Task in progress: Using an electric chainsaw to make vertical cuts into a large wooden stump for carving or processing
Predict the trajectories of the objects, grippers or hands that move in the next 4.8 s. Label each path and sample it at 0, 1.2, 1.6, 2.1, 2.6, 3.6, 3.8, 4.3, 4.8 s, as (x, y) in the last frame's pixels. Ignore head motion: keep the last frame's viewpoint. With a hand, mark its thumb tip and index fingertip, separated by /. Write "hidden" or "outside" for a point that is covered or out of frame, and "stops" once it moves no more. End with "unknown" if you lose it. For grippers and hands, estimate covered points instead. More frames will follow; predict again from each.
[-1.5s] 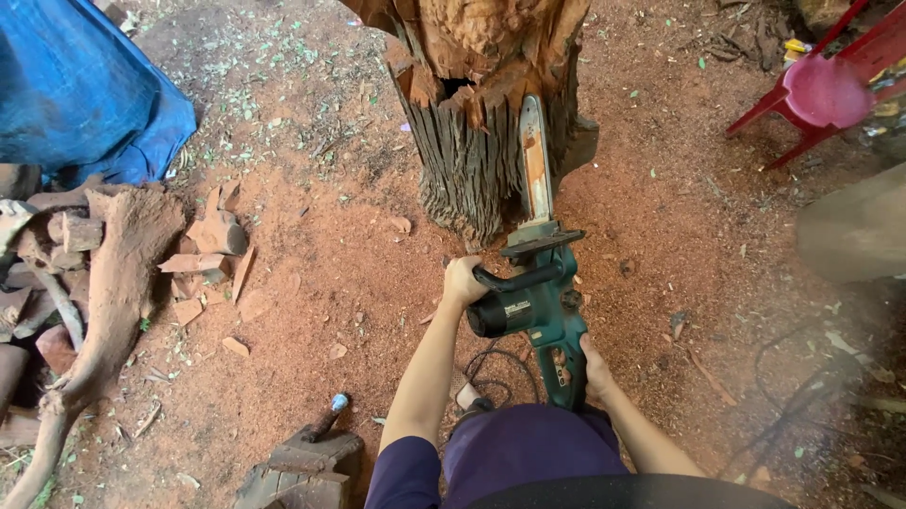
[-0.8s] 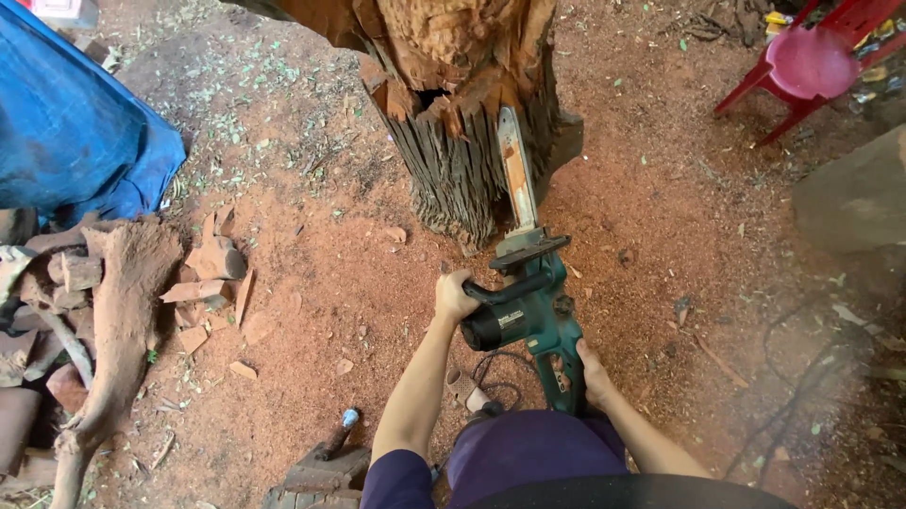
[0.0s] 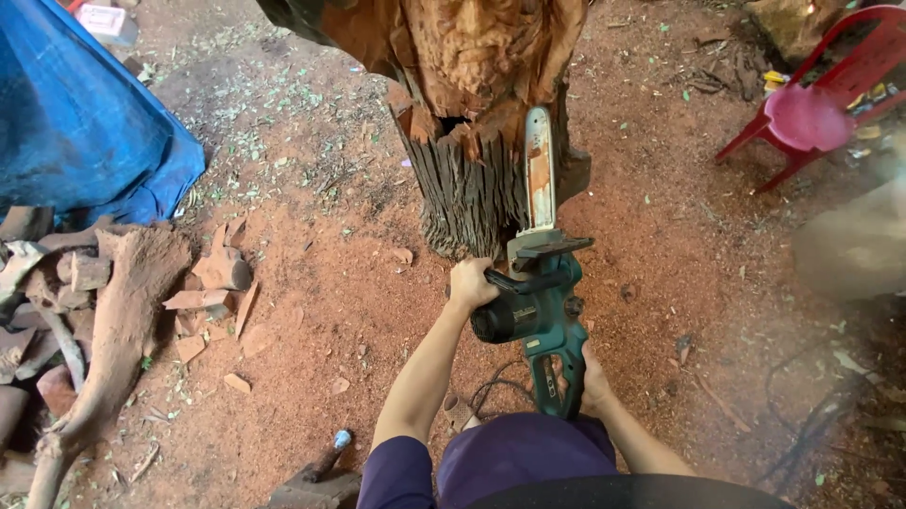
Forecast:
left hand: (501, 276)/(490, 277) (497, 280)/(485, 280) (498, 285)/(485, 284) (499, 289)/(487, 291) (497, 298)/(484, 299) stops

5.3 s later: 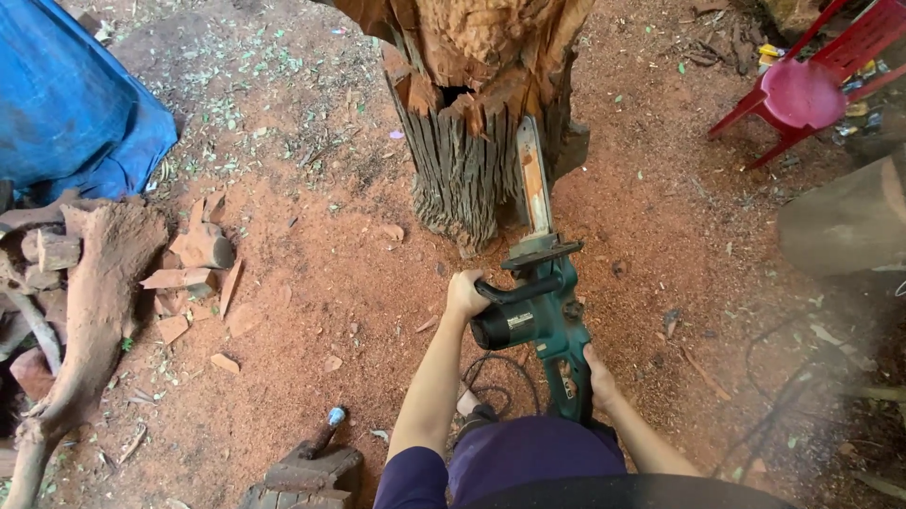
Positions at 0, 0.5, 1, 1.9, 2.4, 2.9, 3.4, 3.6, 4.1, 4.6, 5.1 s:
green electric chainsaw: (544, 286) (544, 288) (547, 271) (547, 268) (561, 281) (558, 272) (560, 269) (565, 265) (537, 271) (512, 264) (505, 261)
left hand: (494, 288)/(484, 289) (496, 290)/(482, 292) (498, 275)/(486, 275) (498, 270)/(486, 273) (517, 288)/(500, 291) (515, 283)/(500, 288) (561, 307)/(522, 295) (583, 273)/(548, 282) (546, 282)/(513, 289) (511, 280)/(482, 283) (509, 275)/(480, 273)
right hand: (585, 336)/(564, 358) (555, 357)/(563, 368) (558, 350)/(565, 354) (560, 350)/(566, 346) (576, 363)/(578, 363) (584, 356)/(593, 363) (575, 361)/(582, 366) (581, 360)/(584, 359) (536, 368)/(544, 366) (491, 356)/(501, 361) (487, 346)/(497, 354)

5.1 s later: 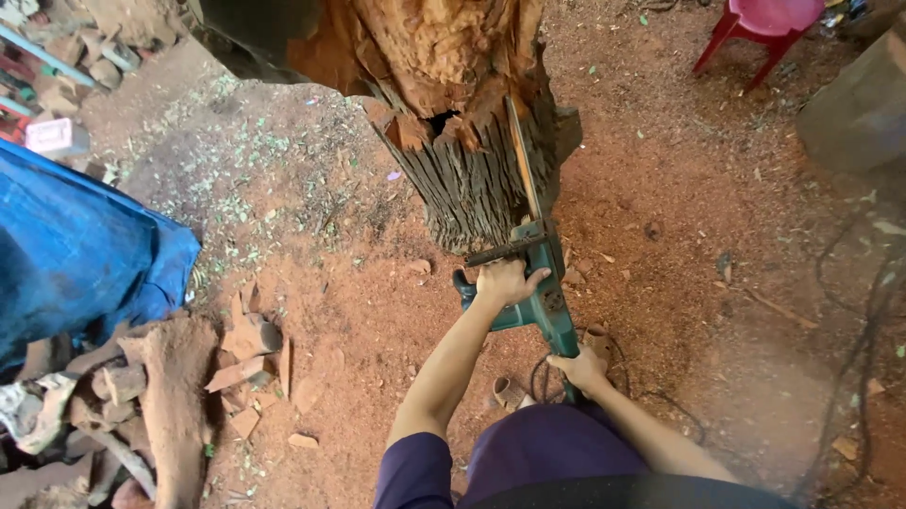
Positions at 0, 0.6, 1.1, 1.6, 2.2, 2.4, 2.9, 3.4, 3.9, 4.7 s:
green electric chainsaw: (538, 262) (537, 256) (536, 247) (548, 279) (612, 253) (614, 237) (598, 226) (597, 241) (594, 243) (575, 239)
left hand: (547, 275)/(517, 281) (543, 267)/(515, 274) (544, 260)/(518, 261) (556, 297)/(529, 298) (632, 263)/(600, 280) (640, 251)/(607, 258) (621, 234)/(588, 244) (620, 251)/(588, 259) (616, 255)/(586, 263) (591, 251)/(564, 258)
right hand: (548, 351)/(560, 356) (544, 348)/(558, 349) (547, 342)/(559, 337) (560, 375)/(572, 372) (663, 326)/(670, 349) (666, 302)/(662, 331) (650, 286)/(646, 315) (651, 303)/(647, 332) (643, 308)/(642, 336) (619, 306)/(618, 332)

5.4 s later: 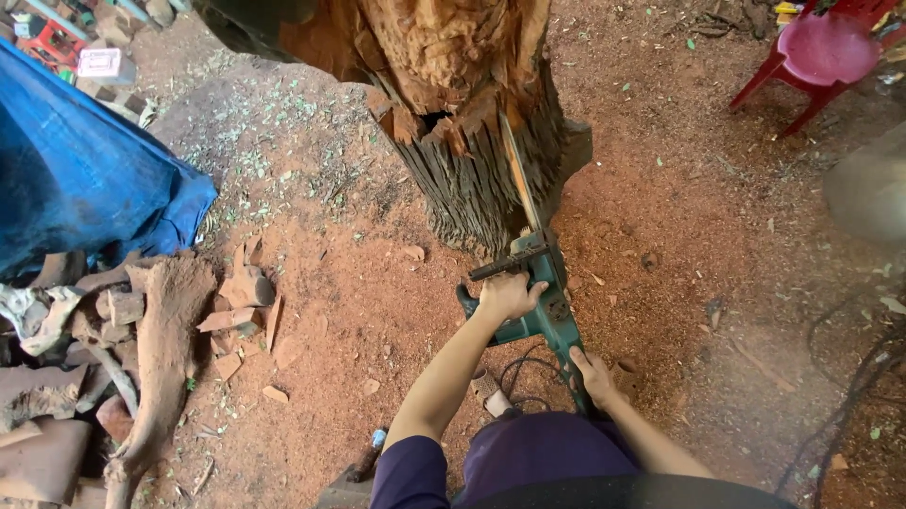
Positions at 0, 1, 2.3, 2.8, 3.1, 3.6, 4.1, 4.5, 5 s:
green electric chainsaw: (539, 274) (553, 247) (627, 266) (616, 265) (620, 263) (631, 211) (624, 201) (626, 207) (627, 214)
left hand: (544, 286)/(524, 285) (566, 266)/(539, 268) (653, 274)/(618, 288) (641, 280)/(610, 297) (646, 278)/(613, 295) (664, 213)/(631, 234) (658, 196)/(629, 223) (659, 201)/(633, 229) (660, 207)/(636, 236)
right hand: (570, 343)/(564, 369) (591, 317)/(582, 342) (660, 357)/(643, 356) (662, 343)/(633, 351) (668, 344)/(641, 350) (696, 274)/(684, 301) (692, 256)/(682, 289) (692, 264)/(685, 294) (694, 270)/(686, 302)

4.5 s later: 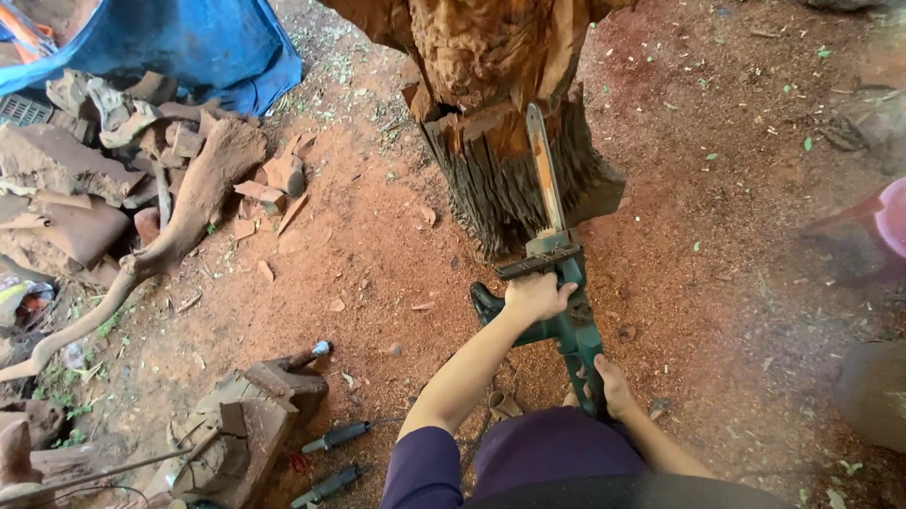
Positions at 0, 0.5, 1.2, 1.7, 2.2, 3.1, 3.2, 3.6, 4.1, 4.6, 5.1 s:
green electric chainsaw: (562, 273) (560, 279) (556, 284) (543, 295) (542, 303) (569, 289) (569, 288) (569, 293) (568, 295) (572, 292) (597, 289)
left hand: (575, 284)/(548, 296) (574, 290)/(547, 303) (561, 299)/(540, 299) (533, 308)/(519, 307) (536, 318)/(516, 320) (580, 300)/(558, 311) (581, 299)/(559, 310) (587, 305)/(564, 311) (583, 298)/(561, 308) (594, 300)/(570, 308) (624, 299)/(594, 304)
right hand: (596, 354)/(578, 375) (596, 360)/(576, 383) (584, 363)/(570, 386) (559, 373)/(563, 383) (562, 390)/(556, 416) (620, 362)/(605, 389) (622, 359)/(607, 389) (618, 357)/(604, 386) (619, 359)/(606, 387) (626, 354)/(614, 384) (651, 354)/(647, 396)

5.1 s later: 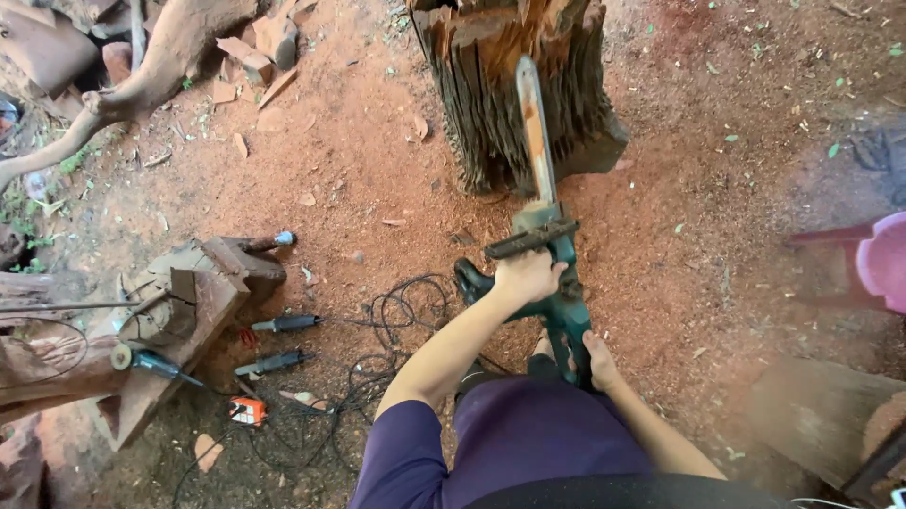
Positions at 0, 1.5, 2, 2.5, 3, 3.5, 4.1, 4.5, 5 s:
green electric chainsaw: (549, 249) (553, 237) (550, 240) (541, 236) (537, 253) (530, 237) (500, 244) (478, 246) (485, 252)
left hand: (567, 266)/(540, 263) (568, 253)/(543, 251) (551, 260)/(531, 260) (542, 259)/(523, 256) (538, 269)/(514, 276) (531, 252)/(508, 254) (498, 260)/(471, 259) (469, 258)/(447, 255) (477, 272)/(452, 271)
right hand: (583, 324)/(566, 361) (589, 311)/(571, 334) (576, 321)/(568, 342) (566, 318)/(556, 339) (559, 336)/(543, 348) (550, 318)/(530, 338) (503, 329)/(496, 344) (467, 330)/(464, 346) (483, 341)/(474, 350)

